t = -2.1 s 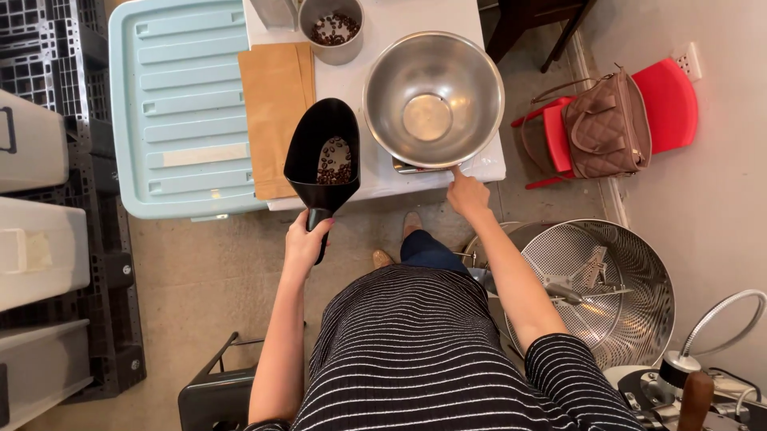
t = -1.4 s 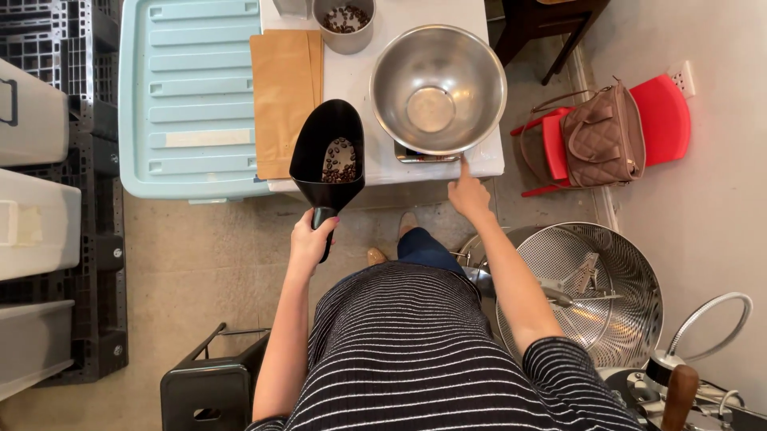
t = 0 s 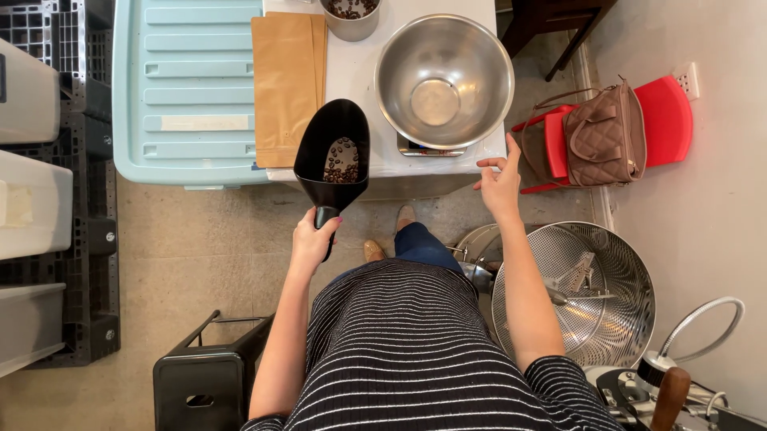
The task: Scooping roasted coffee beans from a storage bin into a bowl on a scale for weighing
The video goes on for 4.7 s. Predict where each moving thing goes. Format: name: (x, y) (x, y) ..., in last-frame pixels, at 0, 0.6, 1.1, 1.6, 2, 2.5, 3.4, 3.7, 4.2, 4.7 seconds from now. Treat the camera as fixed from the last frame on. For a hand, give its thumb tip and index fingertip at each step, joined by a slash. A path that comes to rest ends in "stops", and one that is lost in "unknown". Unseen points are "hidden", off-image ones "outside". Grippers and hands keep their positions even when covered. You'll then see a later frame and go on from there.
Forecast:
black plastic scoop: (333, 160) (352, 134) (464, 57) (415, 65) (206, 98) outside outside outside outside outside
stainless steel bowl: (445, 81) (445, 81) (445, 81) (388, 93) (210, 125) outside outside outside outside outside
left hand: (339, 219)/(324, 211) (369, 201)/(349, 185) (404, 123)/(379, 121) (344, 135)/(336, 111) (195, 197)/(182, 180) outside outside outside outside outside
right hand: (491, 172)/(511, 133) (351, 186)/(370, 191) (462, 122)/(461, 133) (453, 98)/(470, 78) (268, 105)/(241, 56) outside/(1, 165) outside outside outside outside

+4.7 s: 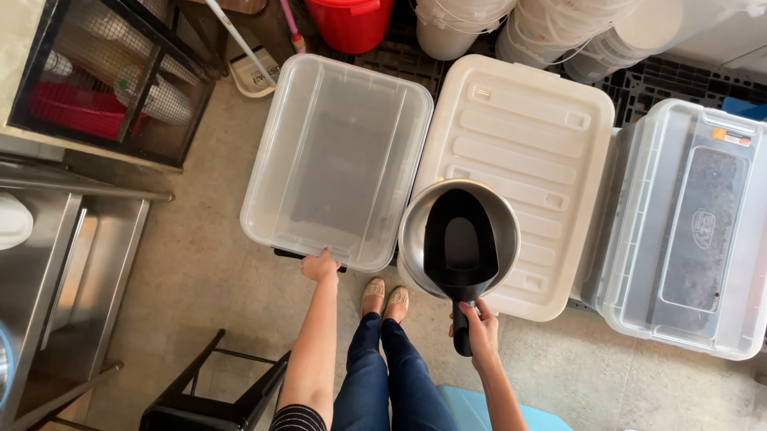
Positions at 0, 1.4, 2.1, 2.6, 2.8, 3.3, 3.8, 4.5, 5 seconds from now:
black plastic scoop: (461, 251) (360, 195) (340, 180) (325, 169) (328, 171) (328, 184) (376, 226) (481, 257) (494, 268)
clear plastic bin lid: (338, 162) (260, 96) (249, 105) (228, 99) (223, 96) (225, 112) (239, 124) (256, 121) (255, 124)
left hand: (322, 247)/(316, 257) (145, 137)/(138, 114) (145, 133)/(149, 110) (119, 144)/(127, 120) (106, 155)/(116, 129) (128, 194)/(145, 176) (152, 215)/(170, 196) (180, 218)/(191, 194) (176, 218)/(184, 197)
right hand: (462, 304)/(460, 305) (345, 185)/(366, 175) (328, 171)/(340, 170) (334, 194)/(335, 192) (333, 202)/(346, 194) (332, 225)/(336, 219) (371, 278)/(373, 266) (464, 295)/(498, 285) (470, 312)/(509, 305)

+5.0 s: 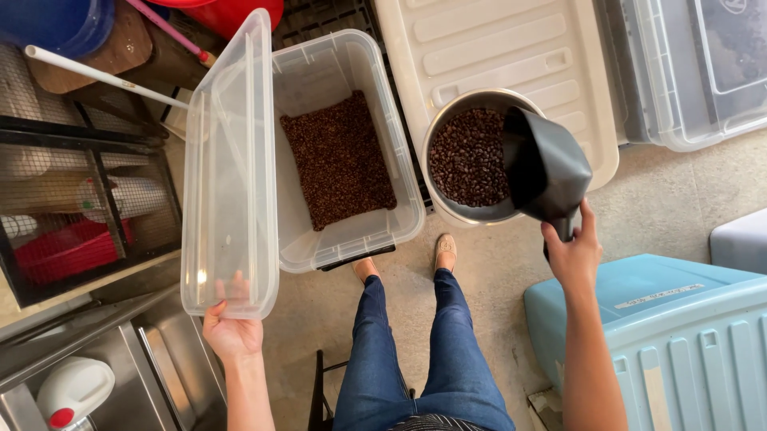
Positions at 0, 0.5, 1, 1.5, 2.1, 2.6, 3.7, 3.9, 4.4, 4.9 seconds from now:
black plastic scoop: (546, 170) (345, 182) (332, 187) (320, 171) (431, 212) (494, 247) (647, 319) (726, 399) outside outside
stainless steel bowl: (485, 157) (485, 157) (485, 157) (485, 157) (485, 157) (485, 157) (518, 176) (605, 242) outside outside
clear plastic bin lid: (230, 174) (208, 172) (191, 174) (181, 168) (236, 176) (317, 174) (394, 152) (394, 152) hidden hidden
left hand: (225, 305)/(217, 281) (205, 298)/(202, 274) (187, 293)/(184, 266) (195, 287)/(182, 264) (279, 271)/(248, 254) (358, 250)/(346, 247) (470, 215)/(465, 206) (535, 257)/(537, 241) outside outside
right hand: (548, 227)/(581, 197) (363, 211)/(376, 187) (335, 197)/(350, 184) (347, 195)/(348, 186) (465, 267)/(457, 261) (540, 314)/(526, 287) (668, 411)/(648, 379) outside outside outside

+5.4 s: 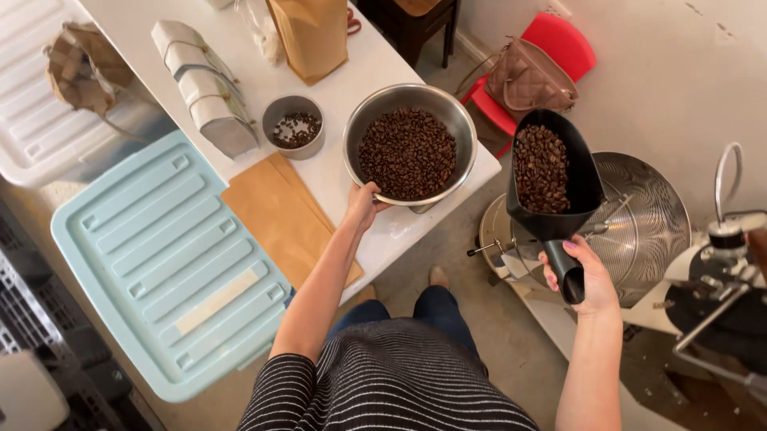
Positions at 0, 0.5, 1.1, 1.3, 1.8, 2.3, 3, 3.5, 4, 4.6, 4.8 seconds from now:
black plastic scoop: (555, 184) (555, 99) (522, 81) (519, 80) (508, 91) (471, 108) (484, 94) (479, 88) (469, 99) (488, 81) (491, 88)
stainless steel bowl: (410, 145) (425, 133) (432, 140) stops
left hand: (379, 189)/(372, 176) (398, 183)/(376, 172) (382, 200)/(360, 205) (383, 205)/(361, 207) (388, 209)/(368, 208) (405, 210)/(388, 208) (408, 211)/(397, 205) (410, 219)/(398, 213) (414, 230)/(397, 225) (419, 229)/(414, 219) (419, 227)/(416, 216)
right hand: (565, 245)/(557, 239) (591, 148)/(579, 145) (567, 113)/(557, 114) (564, 113)/(552, 114) (556, 111)/(553, 107) (516, 115)/(505, 86) (530, 100)/(514, 68) (529, 90)/(513, 69) (516, 111)/(497, 73) (535, 105)/(526, 60) (546, 109)/(535, 74)

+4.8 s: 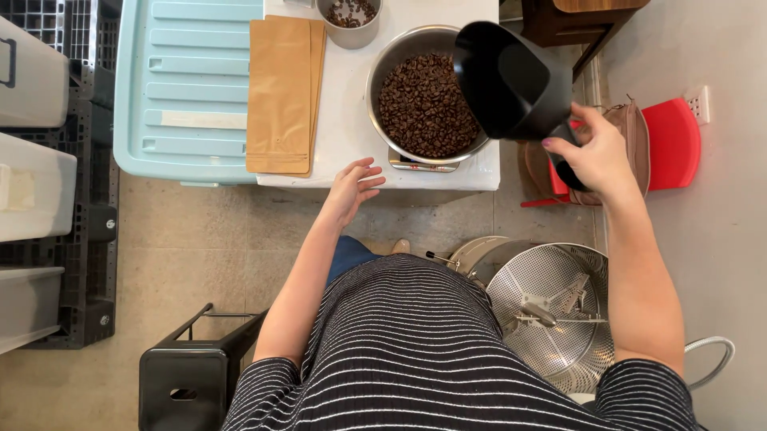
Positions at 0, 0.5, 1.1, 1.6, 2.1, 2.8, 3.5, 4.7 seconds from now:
black plastic scoop: (518, 86) (532, 128) (542, 120) (322, 162) outside outside outside outside
left hand: (364, 167)/(374, 160) (383, 150)/(386, 149) (373, 153)/(372, 149) (280, 188)/(280, 184) (33, 277)/(30, 267) outside outside outside
right hand: (548, 144)/(570, 106) (565, 188)/(576, 180) (572, 187)/(582, 187) (383, 183)/(368, 170) (23, 216)/(33, 219) outside outside outside

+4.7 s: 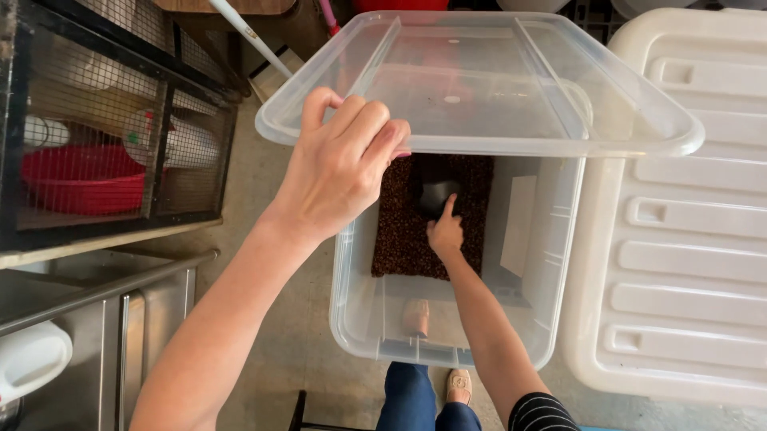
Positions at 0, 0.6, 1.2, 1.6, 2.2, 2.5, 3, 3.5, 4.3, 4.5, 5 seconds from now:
black plastic scoop: (436, 194) (454, 223) (597, 403) outside outside outside outside outside outside outside outside
clear plastic bin lid: (473, 86) (470, 82) (523, 161) (529, 221) (470, 240) (512, 250) (512, 250) hidden hidden hidden hidden
left hand: (383, 115)/(389, 144) (400, 139)/(392, 149) (457, 250)/(438, 261) (443, 345)/(447, 359) (409, 352)/(431, 325) (486, 386)/(490, 383) outside outside outside outside outside
right hand: (431, 221)/(455, 193) (472, 268)/(482, 247) outside outside outside outside outside outside outside outside outside

